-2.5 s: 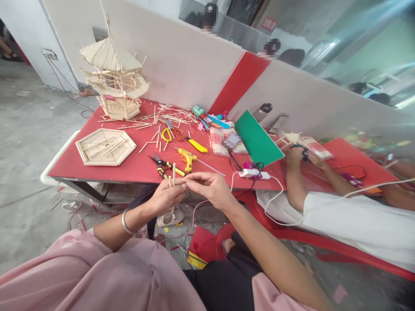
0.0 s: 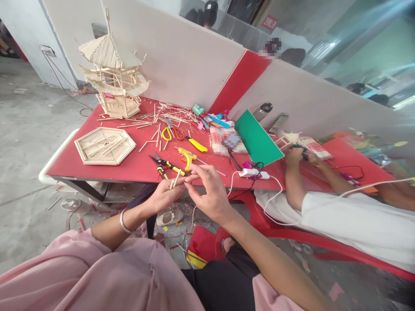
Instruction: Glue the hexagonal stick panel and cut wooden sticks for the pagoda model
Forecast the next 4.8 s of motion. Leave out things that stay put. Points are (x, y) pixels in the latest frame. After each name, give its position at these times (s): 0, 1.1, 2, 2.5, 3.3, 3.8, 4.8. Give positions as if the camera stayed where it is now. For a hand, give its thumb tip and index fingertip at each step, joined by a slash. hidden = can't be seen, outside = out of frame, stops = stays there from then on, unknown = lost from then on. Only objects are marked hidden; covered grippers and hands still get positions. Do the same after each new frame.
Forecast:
thin wooden stick: (177, 178) (177, 176) (173, 173) (171, 172) (175, 180) (174, 178) (172, 176)
right hand: (191, 182)/(188, 165) (190, 180)/(184, 165) (190, 179)/(186, 165) (184, 184)/(184, 177) (182, 183)/(184, 182) (182, 185)/(183, 182) (184, 187)/(183, 183)

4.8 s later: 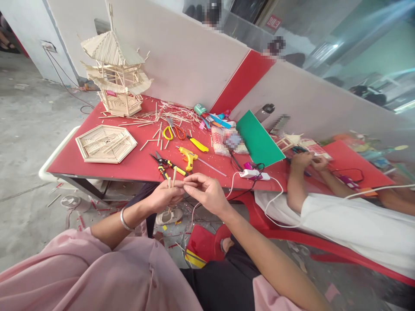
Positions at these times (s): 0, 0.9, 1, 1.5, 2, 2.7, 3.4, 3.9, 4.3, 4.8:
left hand: (186, 191)/(198, 186) (185, 186)/(198, 178) (185, 185)/(197, 182) (187, 191)/(183, 194) (188, 188)/(183, 193) (189, 189)/(188, 193) (188, 191)/(192, 192) (189, 193)/(193, 196) (190, 193)/(190, 200) (191, 194)/(200, 195)
right hand: (185, 187)/(184, 183) (191, 182)/(188, 168) (190, 181)/(186, 170) (190, 184)/(185, 185) (190, 182)/(184, 185) (191, 181)/(186, 186) (194, 185)/(187, 186) (191, 187)/(186, 182) (186, 185)/(186, 186) (184, 188)/(185, 186)

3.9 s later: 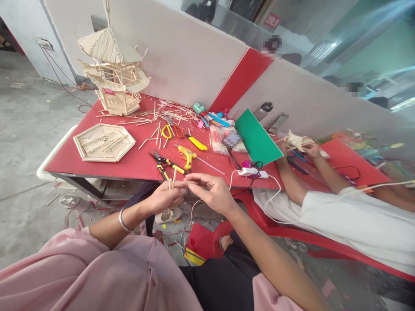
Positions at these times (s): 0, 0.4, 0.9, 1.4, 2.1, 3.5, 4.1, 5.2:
black and yellow cutting pliers: (161, 162) (161, 162) (161, 162) (161, 162) (164, 167) (170, 166) (170, 163) (180, 172)
short wooden stick: (170, 183) (172, 187) (172, 186) (172, 187) (147, 150) (152, 159) (153, 158) (157, 161)
thin wooden stick: (174, 178) (177, 181) (177, 180) (177, 180) (149, 141) (157, 150) (158, 149) (174, 154)
left hand: (187, 191)/(192, 194) (189, 191)/(188, 198) (189, 191)/(199, 193) (190, 191)/(193, 198) (159, 145)/(160, 159) (165, 155)/(157, 166) (165, 157)/(160, 167) (167, 162)/(159, 173)
right hand: (189, 185)/(185, 180) (185, 183)/(184, 184) (182, 186)/(184, 184) (183, 184)/(184, 186) (163, 184)/(173, 165) (180, 183)/(180, 162) (180, 180)/(180, 160) (187, 190)/(182, 173)

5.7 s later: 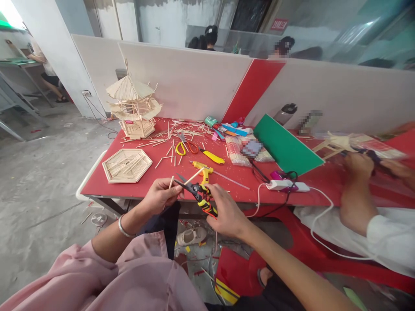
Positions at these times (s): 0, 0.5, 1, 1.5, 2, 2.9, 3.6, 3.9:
black and yellow cutting pliers: (200, 196) (199, 197) (197, 202) (188, 176) (199, 188) (200, 206) (205, 203) (202, 193)
short wooden stick: (171, 182) (171, 183) (164, 179) (142, 154) hidden hidden (159, 163) (160, 161)
thin wooden stick: (193, 177) (191, 178) (184, 173) (143, 168) hidden hidden hidden hidden
left hand: (183, 186)/(182, 195) (182, 188)/(178, 199) (177, 182)/(174, 190) (153, 151)/(153, 156) unknown
right hand: (209, 212)/(202, 186) (209, 215)/(199, 189) (208, 226)/(192, 212) (197, 188)/(197, 187) (208, 197)/(201, 187) (215, 221)/(197, 199) (215, 221)/(204, 200) (211, 210)/(203, 188)

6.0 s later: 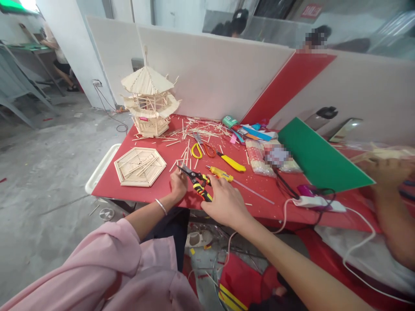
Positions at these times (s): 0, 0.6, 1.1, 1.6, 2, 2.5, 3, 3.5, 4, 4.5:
black and yellow cutting pliers: (198, 182) (199, 180) (208, 181) (219, 193) (223, 201) (218, 203) (216, 214) (198, 181) (224, 193) (234, 203)
short wooden stick: hidden (179, 168) (188, 176) (185, 186) (185, 187) (183, 179) (169, 180) (176, 148) (180, 129) (182, 115)
thin wooden stick: hidden (185, 160) (196, 163) (213, 170) (218, 179) (210, 179) (199, 179) hidden hidden hidden
right hand: (205, 199)/(209, 175) (207, 196)/(210, 172) (217, 196)/(216, 174) (230, 217)/(222, 186) (233, 224)/(226, 191) (232, 227)/(219, 192) (231, 242)/(212, 226) (206, 194)/(204, 192) (238, 213)/(217, 205) (250, 228)/(231, 220)

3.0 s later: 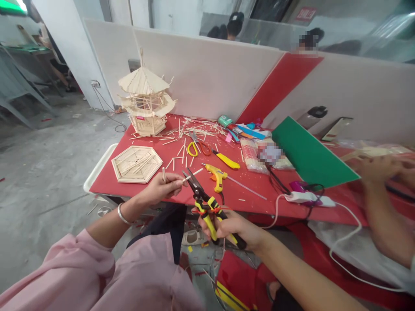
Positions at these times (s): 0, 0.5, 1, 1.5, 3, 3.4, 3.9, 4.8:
black and yellow cutting pliers: (207, 207) (193, 178) (216, 187) (226, 198) (224, 205) (219, 187) (209, 180) (203, 184)
short wooden stick: (164, 175) (171, 146) (176, 127) (179, 115) hidden (178, 167) (180, 170) (181, 170)
thin wooden stick: hidden hidden hidden (186, 115) (183, 153) (182, 154) (183, 162) (185, 162)
left hand: (181, 177)/(180, 184) (134, 152)/(135, 155) (179, 128)/(178, 131) (188, 124)/(185, 127) (188, 161)/(178, 176) (185, 164)/(181, 179) (186, 164)/(182, 178) (190, 165)/(185, 177)
right hand: (221, 232)/(204, 218) (200, 190)/(199, 188) (228, 206)/(210, 199) (241, 220)/(223, 214) (227, 222)/(219, 202) (223, 204)/(216, 180) (206, 196)/(204, 177) (211, 200)/(211, 178)

